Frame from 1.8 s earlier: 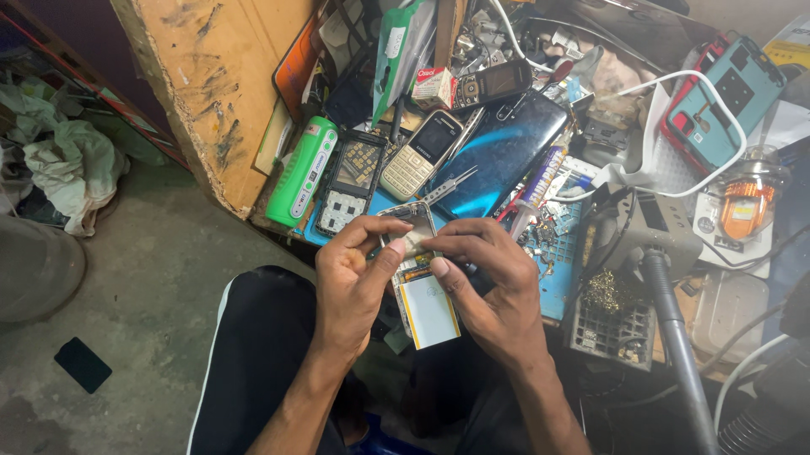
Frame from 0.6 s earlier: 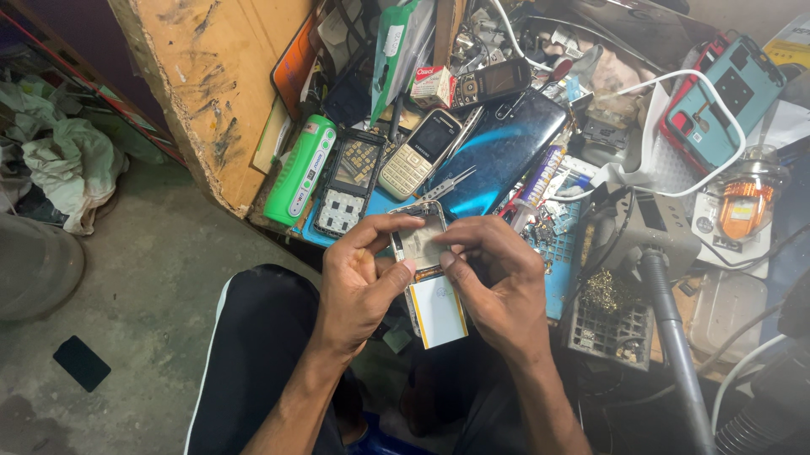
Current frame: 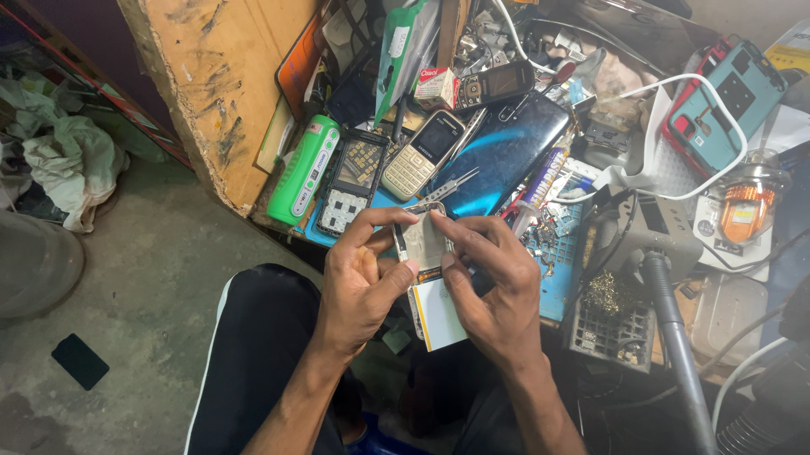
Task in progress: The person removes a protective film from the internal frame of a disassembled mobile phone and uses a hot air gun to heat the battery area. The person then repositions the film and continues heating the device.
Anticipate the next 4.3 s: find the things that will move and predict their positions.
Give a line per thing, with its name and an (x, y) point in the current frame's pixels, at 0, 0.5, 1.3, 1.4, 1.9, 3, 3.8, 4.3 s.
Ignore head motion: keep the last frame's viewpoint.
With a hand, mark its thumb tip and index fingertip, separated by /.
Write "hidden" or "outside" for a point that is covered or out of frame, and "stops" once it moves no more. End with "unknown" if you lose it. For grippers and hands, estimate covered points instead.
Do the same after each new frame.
disassembled phone with attached display: (428, 272) (426, 271) (428, 274) (428, 274) (432, 276) (435, 288) stops
silvery gray protective film: (423, 244) (422, 243) (424, 243) (424, 244) (429, 247) (440, 235) (469, 256) (445, 248)
left hand: (418, 266)/(416, 216) (414, 268)/(410, 216) (418, 268)/(414, 214) (417, 269)/(414, 215) (421, 273)/(420, 215) (420, 260)/(428, 205) (417, 261)/(432, 217) (415, 257)/(419, 223)
right hand: (450, 265)/(437, 213) (444, 258)/(437, 214) (453, 257)/(446, 207) (453, 258)/(448, 207) (450, 244)/(455, 223) (468, 232)/(468, 234) (492, 244)/(490, 246) (476, 254)/(481, 222)

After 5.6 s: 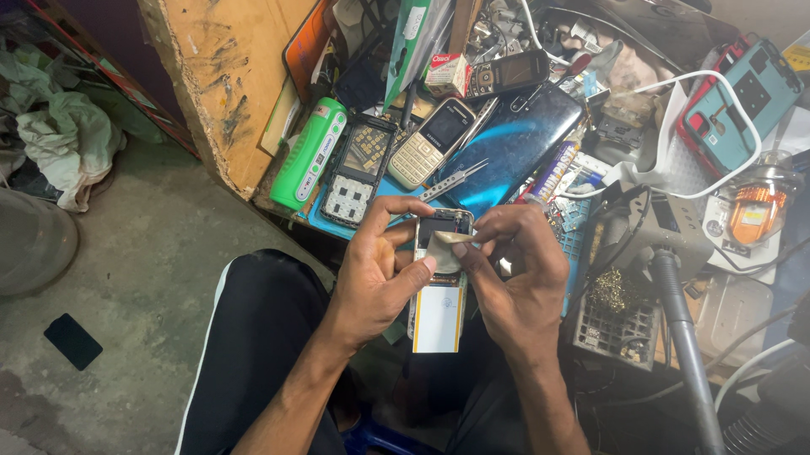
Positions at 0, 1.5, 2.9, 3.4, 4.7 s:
left hand: (436, 264)/(430, 209) (431, 236)/(422, 215) (433, 232)/(419, 216) (427, 227)/(414, 216) (431, 254)/(440, 232)
right hand: (455, 245)/(478, 234) (456, 236)/(471, 228) (462, 235)/(468, 222) (457, 251)/(455, 235) (457, 257)/(458, 223)

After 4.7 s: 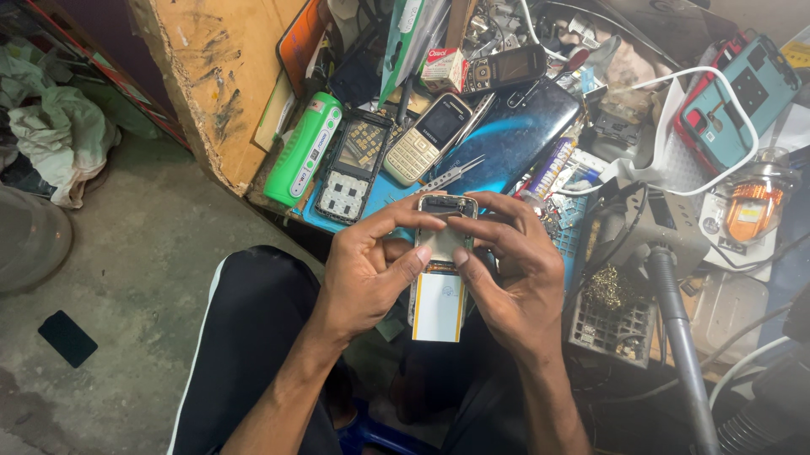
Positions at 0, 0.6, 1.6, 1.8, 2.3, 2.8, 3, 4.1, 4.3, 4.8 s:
left hand: (429, 252)/(439, 230) (419, 258)/(441, 218) (426, 254)/(444, 218) (434, 259)/(441, 220) (429, 256)/(441, 222) (428, 273)/(450, 223) (425, 272)/(447, 226) (437, 256)/(445, 221) (437, 255)/(444, 219) (432, 256)/(442, 214)
right hand: (455, 255)/(456, 221) (458, 254)/(459, 219) (453, 251)/(457, 222) (451, 250)/(458, 219) (467, 241)/(461, 215) (457, 247)/(464, 215) (460, 245)/(479, 233) (461, 246)/(460, 215) (456, 249)/(459, 215) (456, 256)/(454, 213)

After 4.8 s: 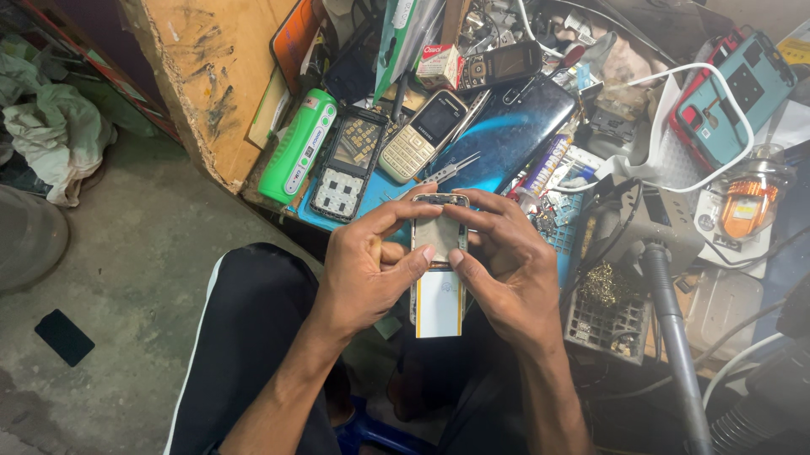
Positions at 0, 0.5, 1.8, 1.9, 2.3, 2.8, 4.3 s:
disassembled phone with attached display: (439, 263) (436, 263) (439, 259) (439, 259) (438, 261) (400, 225) (441, 253)
silvery gray protective film: (438, 238) (435, 237) (436, 232) (436, 233) (435, 234) (387, 197) hidden
left hand: (428, 253)/(438, 211) (432, 260)/(434, 210) (423, 254)/(434, 202) (423, 253)/(434, 199) (419, 256)/(433, 200) (383, 223)/(377, 165) (419, 255)/(420, 180)
right hand: (452, 254)/(450, 210) (448, 257)/(448, 210) (452, 255)/(448, 205) (454, 254)/(449, 204) (453, 254)/(449, 208) (464, 277)/(434, 234) (451, 234)/(467, 211)

